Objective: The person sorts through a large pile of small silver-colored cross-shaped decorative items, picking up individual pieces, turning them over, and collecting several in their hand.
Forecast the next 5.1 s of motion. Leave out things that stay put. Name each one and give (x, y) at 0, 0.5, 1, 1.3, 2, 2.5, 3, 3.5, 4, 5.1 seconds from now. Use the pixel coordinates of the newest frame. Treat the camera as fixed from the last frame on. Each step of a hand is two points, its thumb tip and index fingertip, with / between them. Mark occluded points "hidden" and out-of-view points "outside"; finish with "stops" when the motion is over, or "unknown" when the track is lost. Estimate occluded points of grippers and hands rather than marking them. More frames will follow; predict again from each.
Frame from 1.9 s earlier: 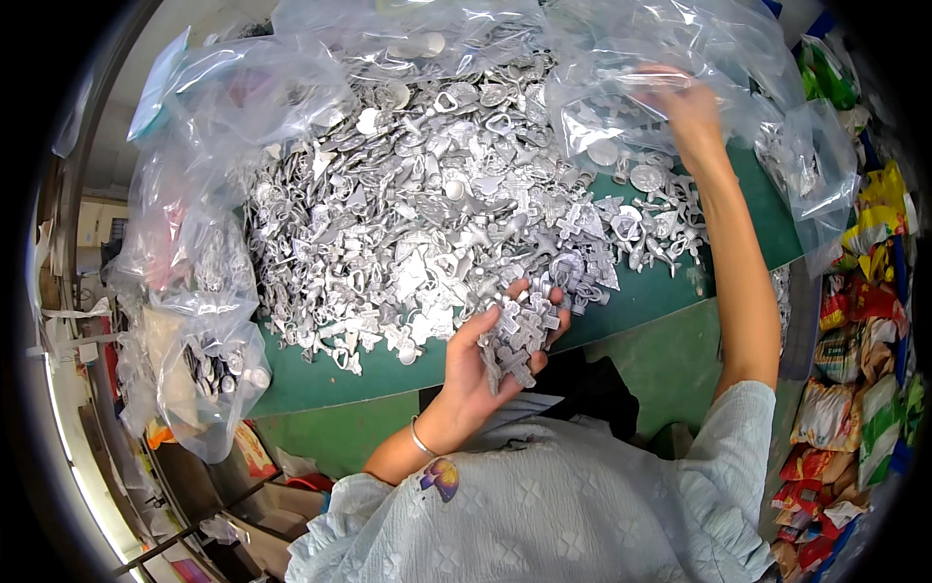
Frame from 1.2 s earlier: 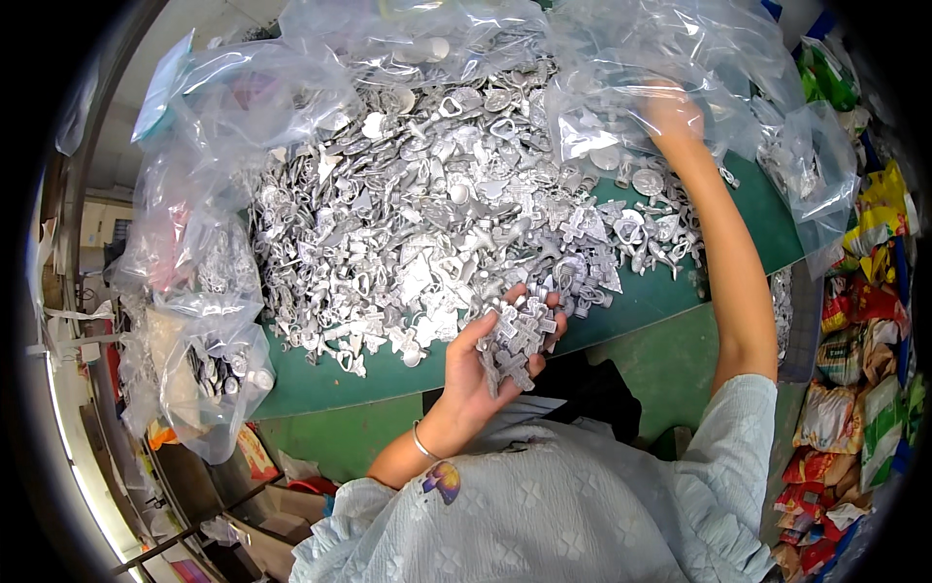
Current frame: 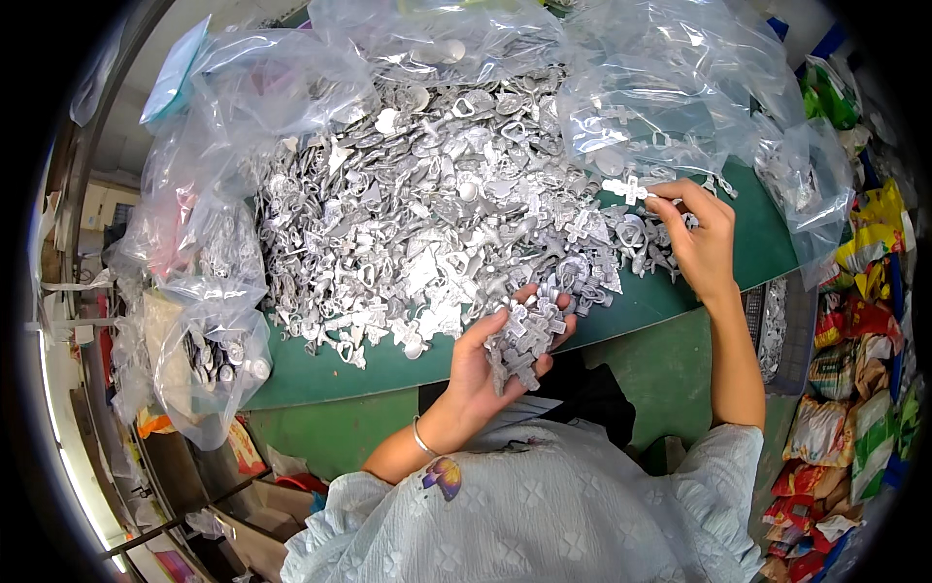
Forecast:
handful of silver crosses: (526, 338) (531, 325) (530, 320) (529, 319) (527, 324) (526, 325) (535, 323) (529, 323) (526, 350) (426, 348)
silver cross pendant: (628, 189) (555, 311) hidden hidden hidden hidden hidden hidden hidden hidden
silver cross pendant: hidden hidden hidden hidden (587, 303) (588, 309) (658, 125) hidden hidden hidden
left hand: (499, 307)/(530, 286) (503, 286)/(548, 274) (504, 285)/(534, 268) (503, 284)/(536, 262) (500, 284)/(537, 267) (500, 285)/(540, 267) (513, 289)/(541, 267) (505, 292)/(532, 270) (505, 319)/(536, 294) (386, 331)/(408, 303)
right hand: (655, 202)/(655, 197) (585, 312)/(580, 304) (619, 138)/(636, 135) (654, 145)/(661, 139) (624, 298)/(619, 281) (622, 301)/(616, 283) (651, 123)/(649, 117) (664, 155)/(668, 148) (672, 142)/(678, 133) (445, 354)/(444, 294)

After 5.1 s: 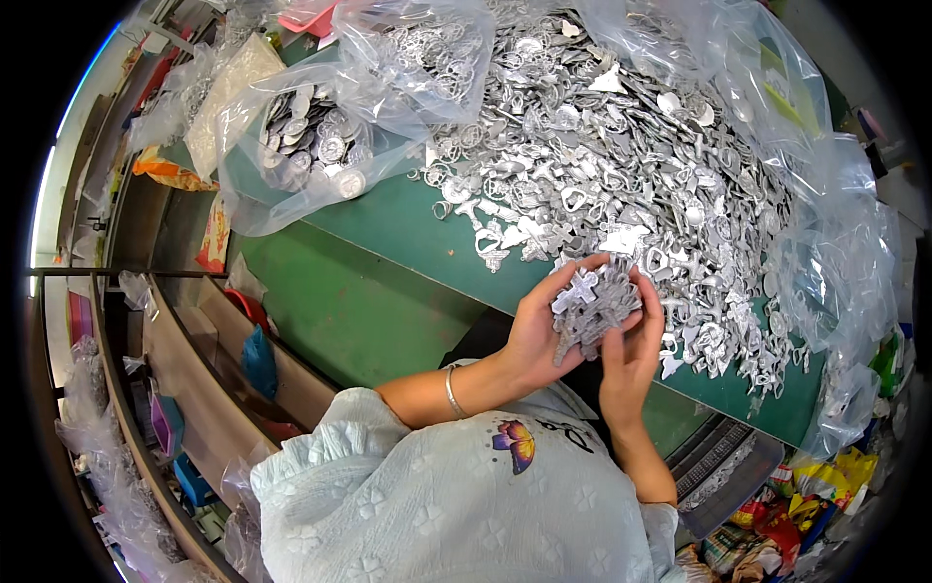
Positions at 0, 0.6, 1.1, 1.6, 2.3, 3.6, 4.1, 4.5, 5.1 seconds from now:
handful of silver crosses: (594, 306) (608, 287) (623, 279) (615, 288) (618, 289) (588, 281) (607, 279) (601, 280) (602, 273)
left hand: (572, 263)/(609, 258) (563, 243)/(615, 225) (582, 244)/(619, 220) (550, 233)/(612, 212) (581, 253)/(611, 212) (551, 239)/(593, 200) (572, 240)/(609, 217) (565, 236)/(609, 216) (564, 227)/(605, 212)
right hand: (610, 325)/(644, 278) (649, 292)/(663, 246) (611, 283)/(660, 248) (662, 288)/(672, 258) (636, 296)/(675, 255) (677, 297)/(672, 246) (692, 299)/(683, 258) (697, 294)/(685, 258) (680, 283)/(673, 257)

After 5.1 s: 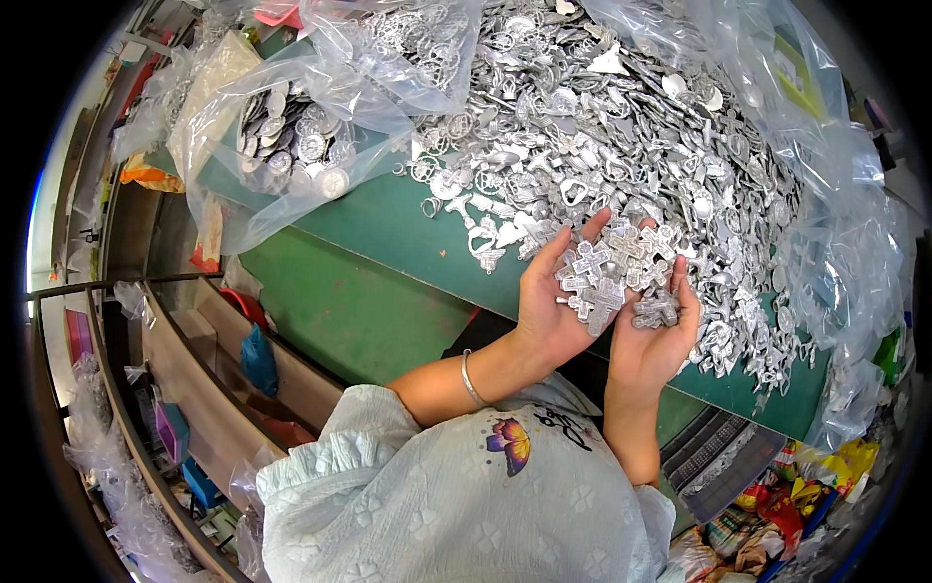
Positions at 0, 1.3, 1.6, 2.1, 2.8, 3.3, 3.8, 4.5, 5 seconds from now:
handful of silver crosses: (604, 273) (491, 239) (464, 248) (347, 270) (360, 272) (474, 307) (523, 312) (545, 318) (546, 329)
small bunch of silver crosses: (657, 308) (631, 279) (581, 291) (411, 238) (416, 217) (424, 224) stops
silver cross pendant: hidden hidden hidden hidden hidden hidden (604, 293) (659, 299) (642, 300)
left hand: (562, 225)/(607, 206) (445, 202)/(474, 168) (419, 219)/(448, 183) (306, 264)/(310, 229) (323, 269)/(327, 240) (438, 274)/(467, 251) (498, 271)/(543, 250) (523, 274)/(579, 258) (533, 277)/(587, 266)
right hand: (688, 282)/(680, 253) (605, 268)/(629, 274) (553, 289)/(576, 283) (406, 238)/(412, 227) (416, 230)/(420, 196) (519, 256)/(519, 247) (606, 266)/(607, 247) (668, 259)/(653, 257) (655, 283)/(652, 280)

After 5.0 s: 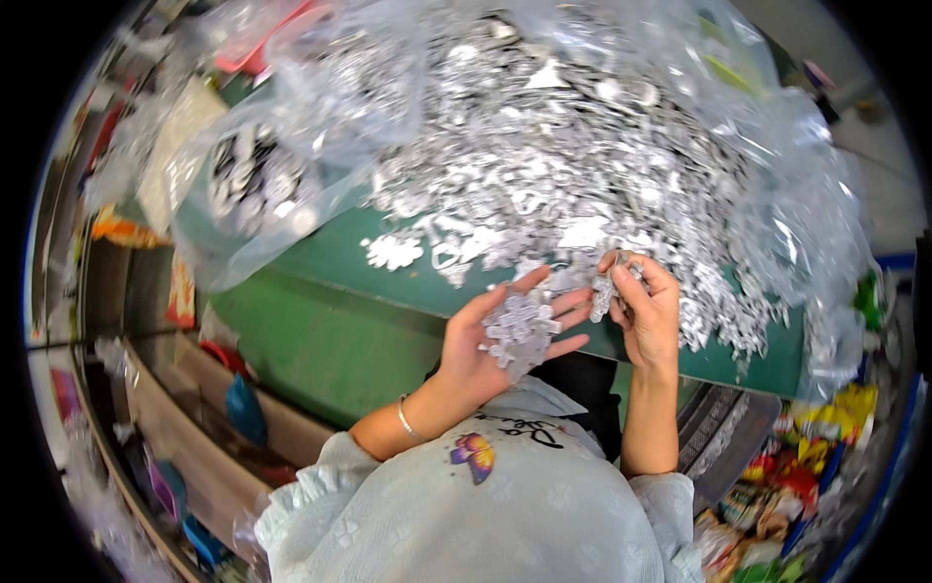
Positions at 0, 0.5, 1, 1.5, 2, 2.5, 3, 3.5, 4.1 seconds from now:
handful of silver crosses: (520, 329) (541, 337) (560, 341) (562, 353) (568, 354) (565, 345) (558, 335) (546, 325) (531, 319)
silver cross pendant: (606, 290) (793, 264) hidden hidden hidden hidden hidden hidden hidden
left hand: (501, 282)/(550, 266) (532, 288)/(568, 275) (553, 298)/(596, 272) (553, 310)/(602, 295) (571, 304)/(611, 306) (559, 290)/(613, 287) (545, 284)/(600, 276) (516, 274)/(576, 254) (489, 264)/(557, 244)
right hand: (615, 272)/(613, 270) (803, 257)/(801, 250) (705, 316)/(706, 296) (580, 363)/(600, 336) (647, 316)/(652, 302) (786, 259)/(792, 254) (572, 370)/(592, 338) (581, 334)/(598, 316) (561, 352)/(569, 329)

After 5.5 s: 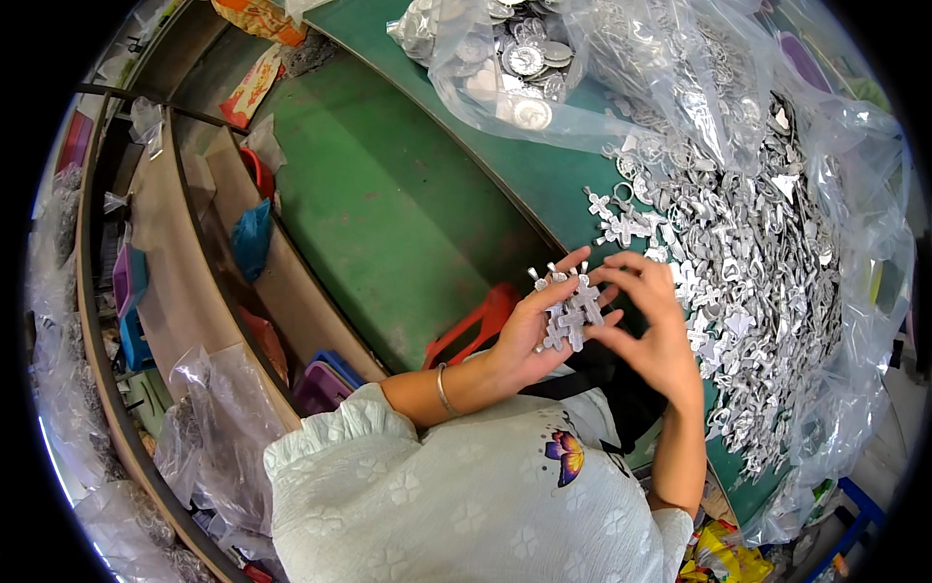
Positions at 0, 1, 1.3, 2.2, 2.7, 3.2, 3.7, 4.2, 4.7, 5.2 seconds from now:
handful of silver crosses: (569, 309) (564, 309) (561, 307) (563, 315) (569, 323) (577, 329) (586, 342) (581, 336) (603, 367) (631, 391)
small bunch of silver crosses: (617, 220) (617, 220) (617, 220) (611, 198) (699, 302) (773, 410) hidden hidden hidden hidden
left hand: (570, 276)/(587, 251) (578, 298)/(583, 255) (562, 278)/(576, 249) (572, 288)/(583, 269) (583, 299)/(589, 276) (585, 303)/(597, 279) (597, 316)/(611, 292) (591, 313)/(602, 290) (621, 344)/(635, 324) (645, 371)/(660, 352)
right hand: (603, 329)/(607, 279) (639, 247)/(640, 227) (599, 295)/(604, 275) (599, 207)/(604, 192) (717, 295)/(709, 283) (777, 416)/(787, 404) (806, 431)/(812, 433) (788, 424)/(783, 424) (800, 401)/(804, 405) (792, 432)/(803, 424)

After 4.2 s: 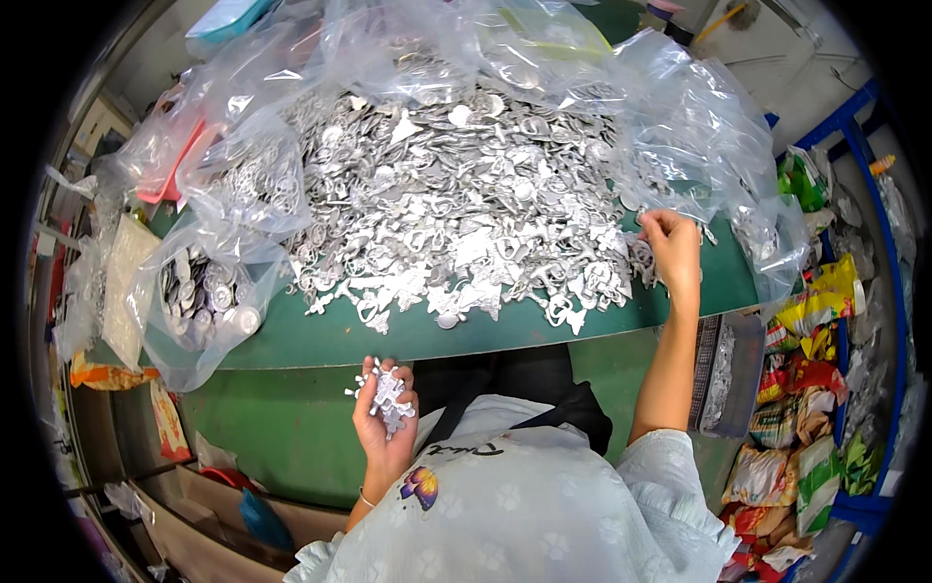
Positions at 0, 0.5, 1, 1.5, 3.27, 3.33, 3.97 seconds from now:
handful of silver crosses: (387, 395) (414, 397) (445, 390) (466, 383) (485, 375) (488, 372) (572, 322)
silver cross pendant: hidden hidden (670, 199) (672, 228) hidden hidden hidden
left hand: (371, 379)/(368, 359) (401, 375)/(401, 352) (430, 371)/(433, 346) (453, 362)/(457, 337) (473, 358)/(481, 330) (477, 354)/(486, 326) (578, 291)/(587, 270)
right hand: (648, 216)/(648, 221) (656, 183)/(665, 177) (673, 209)/(674, 190) (680, 244)/(675, 221) (631, 157)/(635, 138) (637, 155)/(640, 135) (661, 238)/(649, 229)

